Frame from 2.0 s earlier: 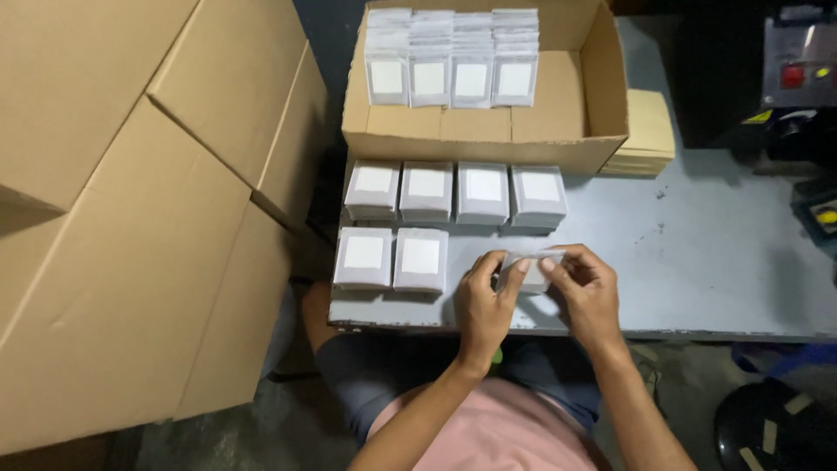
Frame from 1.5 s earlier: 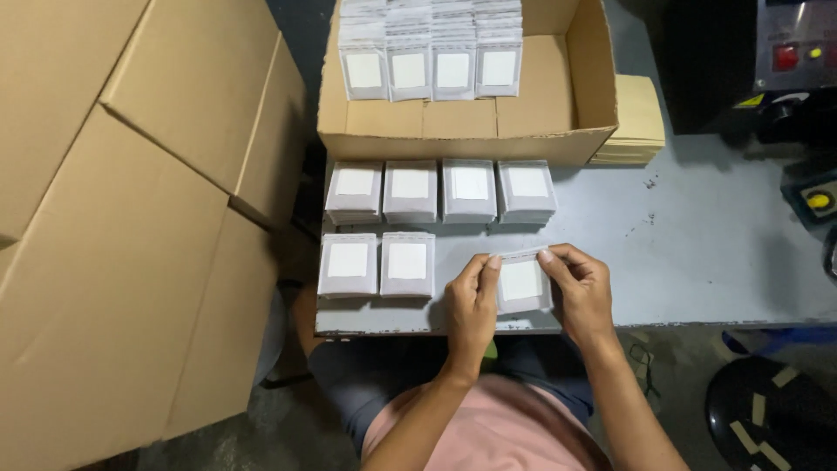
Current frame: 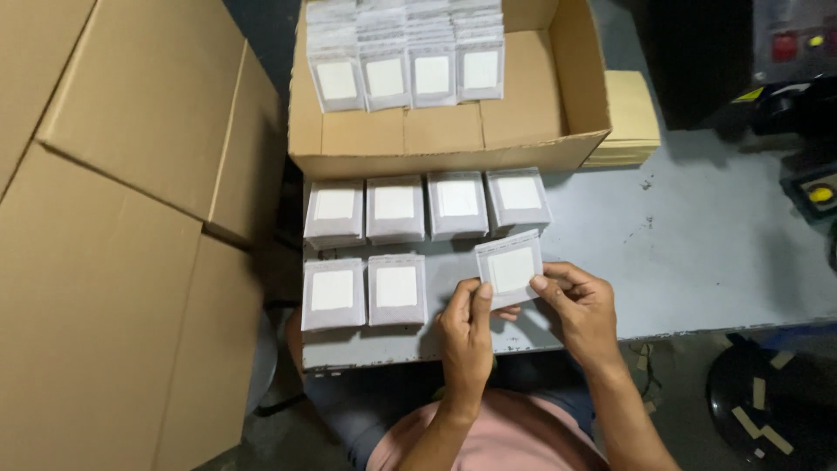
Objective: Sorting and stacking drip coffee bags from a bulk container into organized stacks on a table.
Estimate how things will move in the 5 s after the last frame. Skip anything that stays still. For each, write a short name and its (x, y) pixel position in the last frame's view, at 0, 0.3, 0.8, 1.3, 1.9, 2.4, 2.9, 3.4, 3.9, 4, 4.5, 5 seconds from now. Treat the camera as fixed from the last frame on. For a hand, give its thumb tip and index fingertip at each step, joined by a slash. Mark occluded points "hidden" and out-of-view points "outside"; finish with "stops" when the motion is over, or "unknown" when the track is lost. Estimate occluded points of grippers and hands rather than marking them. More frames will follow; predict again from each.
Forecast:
white drip coffee bag: (510, 270) (519, 276) (527, 296) (537, 281) (512, 268) (511, 286) (532, 288) (550, 254) (519, 272) (520, 275) (530, 277) (515, 297)
left hand: (486, 284)/(500, 290) (490, 287)/(502, 297) (515, 302)/(510, 300) (535, 308)/(507, 280) (495, 290)/(484, 271) (496, 287)/(495, 283) (514, 291)/(509, 294) (499, 285)/(506, 279) (495, 287)/(496, 281) (493, 289)/(498, 289) (482, 288)/(500, 286) (496, 301)/(484, 265)
right hand: (535, 281)/(530, 266) (524, 295)/(532, 272) (544, 291)/(546, 302) (548, 282)/(563, 243) (537, 283)/(533, 270) (529, 291)/(540, 263) (547, 271)/(550, 274) (567, 263)/(568, 265) (526, 297)/(537, 273) (528, 292)/(537, 280) (533, 290)/(548, 278) (566, 273)/(549, 252)

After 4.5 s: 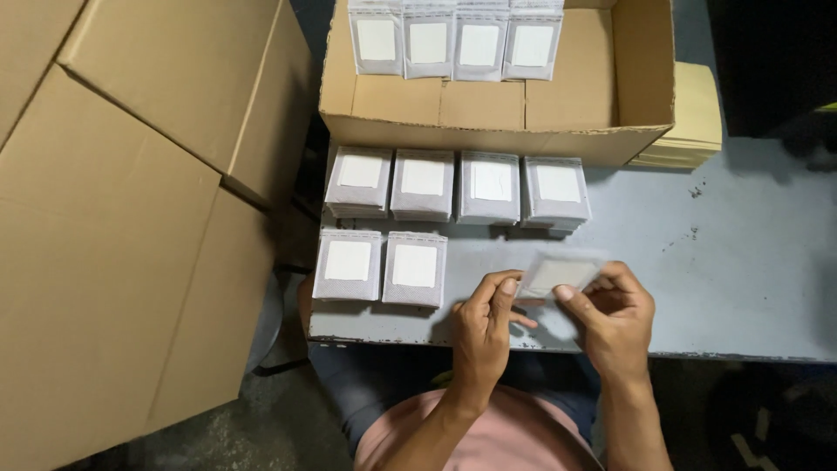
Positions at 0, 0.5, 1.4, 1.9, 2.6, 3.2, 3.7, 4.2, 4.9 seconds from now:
white drip coffee bag: (560, 275) (545, 295) (542, 264) (552, 263) (555, 274) (570, 276) (576, 271) (567, 275) (498, 288)
left hand: (509, 281)/(527, 281) (523, 297)/(513, 256) (524, 289)/(487, 248) (531, 292)/(501, 249) (533, 295)/(520, 305) (536, 303)/(519, 316) (533, 299)/(517, 276) (522, 306)/(520, 310) (481, 359)/(471, 352)
right hand: (561, 289)/(579, 278) (602, 276)/(585, 251) (564, 278)/(562, 258) (568, 275)/(576, 252) (569, 281)/(573, 270) (594, 269)/(599, 276) (600, 271)/(609, 274) (593, 271)/(598, 264) (515, 287)/(526, 264)

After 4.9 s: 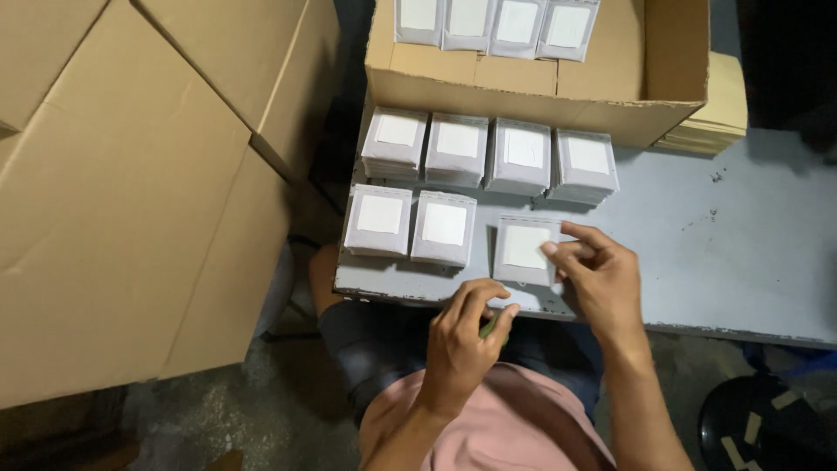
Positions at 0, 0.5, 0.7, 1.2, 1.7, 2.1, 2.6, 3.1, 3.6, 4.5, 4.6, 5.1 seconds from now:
white drip coffee bag: (527, 249) (511, 242) (513, 240) (509, 240) stops
white drip coffee bag: (568, 29) (568, 29) (568, 29) (568, 29) (568, 29) (568, 29) (568, 29) (568, 29) (568, 29) (588, 6) outside (633, 124)
left hand: (513, 307)/(506, 298) (509, 299)/(506, 291) (512, 294)/(509, 286) (518, 293)/(513, 283) (521, 295)/(516, 285) (523, 301)/(515, 291) (520, 298)/(521, 281) (479, 124)/(479, 82) (438, 57)/(436, 40) (436, 66)/(433, 45) (441, 49)/(446, 31) (628, 171)/(594, 117)
right hand: (546, 245)/(555, 227) (521, 260)/(540, 225) (510, 267)/(523, 219) (511, 264)/(522, 213) (512, 265)/(522, 218) (512, 266)/(522, 221) (560, 253)/(558, 228) (654, 101)/(650, 86) (600, 40)/(618, 31) (606, 4)/(623, 0) outside (646, 141)/(666, 118)

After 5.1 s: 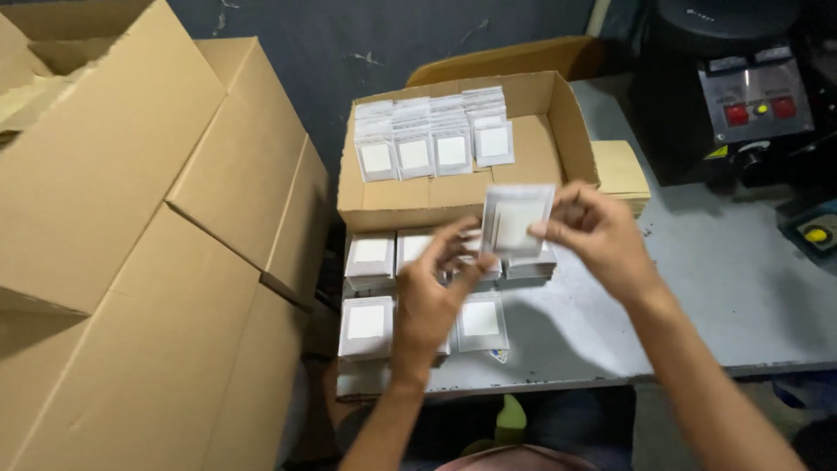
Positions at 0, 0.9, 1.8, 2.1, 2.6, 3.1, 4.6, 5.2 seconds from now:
white drip coffee bag: (517, 222) (536, 304) (523, 293) (525, 302) (531, 312) (524, 313) (526, 310) (507, 299)
left hand: (500, 263)/(479, 228) (532, 323)/(506, 296) (511, 320)/(496, 303) (510, 322)/(491, 303) (534, 332)/(496, 301) (518, 331)/(482, 301) (531, 333)/(515, 333) (496, 318)/(489, 312)
right hand: (532, 232)/(541, 213) (544, 294)/(540, 299) (544, 299)/(545, 294) (540, 304)/(543, 297) (541, 302)/(545, 305) (522, 317)/(523, 309) (541, 311)/(560, 274) (525, 313)/(526, 295)

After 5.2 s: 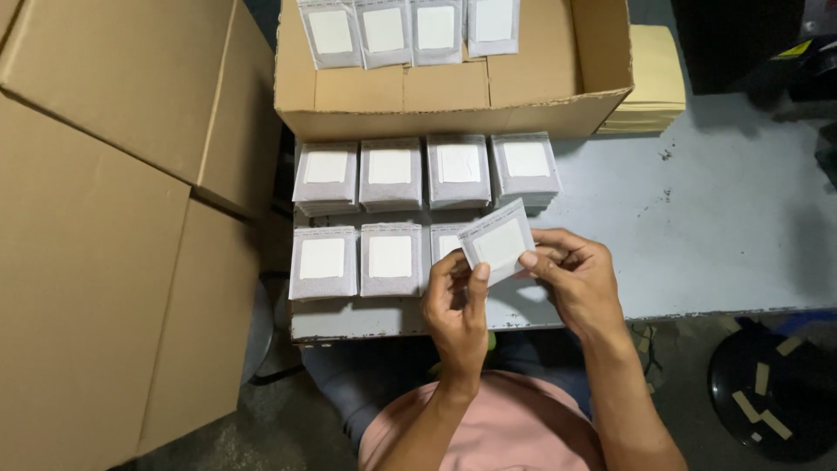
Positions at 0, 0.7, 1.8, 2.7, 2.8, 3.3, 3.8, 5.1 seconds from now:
white drip coffee bag: (498, 242) (519, 262) (538, 244) (551, 240) (541, 252) (547, 242) (483, 256) (461, 254)
left hand: (482, 265)/(473, 255) (505, 272)/(492, 260) (509, 271)/(510, 278) (537, 283)/(514, 284) (544, 288)/(518, 277) (537, 303)/(523, 324) (471, 327)/(471, 325) (465, 325)/(461, 317)
right hand: (516, 255)/(518, 233) (530, 255)/(535, 250) (556, 236)/(556, 231) (561, 238)/(571, 224) (549, 252)/(558, 236) (561, 246)/(569, 230) (498, 261)/(506, 230) (466, 256)/(479, 230)

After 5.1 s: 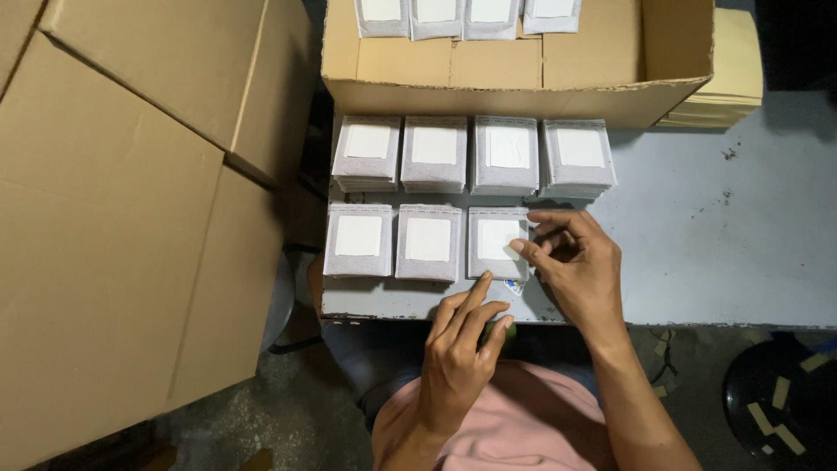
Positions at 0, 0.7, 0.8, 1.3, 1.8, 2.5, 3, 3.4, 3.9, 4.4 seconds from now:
white drip coffee bag: (552, 9) (552, 9) (552, 9) (552, 9) (552, 9) (552, 9) outside outside (634, 132) (591, 265)
left hand: (508, 316)/(504, 308) (514, 315)/(502, 292) (516, 314)/(507, 296) (519, 323)/(515, 323) (476, 221)/(471, 187) (435, 53)/(426, 33) (500, 19)/outside outside (609, 109)/(582, 108) (573, 242)/(573, 246)
right hand: (512, 245)/(527, 218) (497, 266)/(505, 225) (500, 265)/(507, 227) (557, 235)/(563, 227) (618, 144)/(631, 125) outside outside outside (623, 105)/(626, 98) (609, 224)/(592, 233)

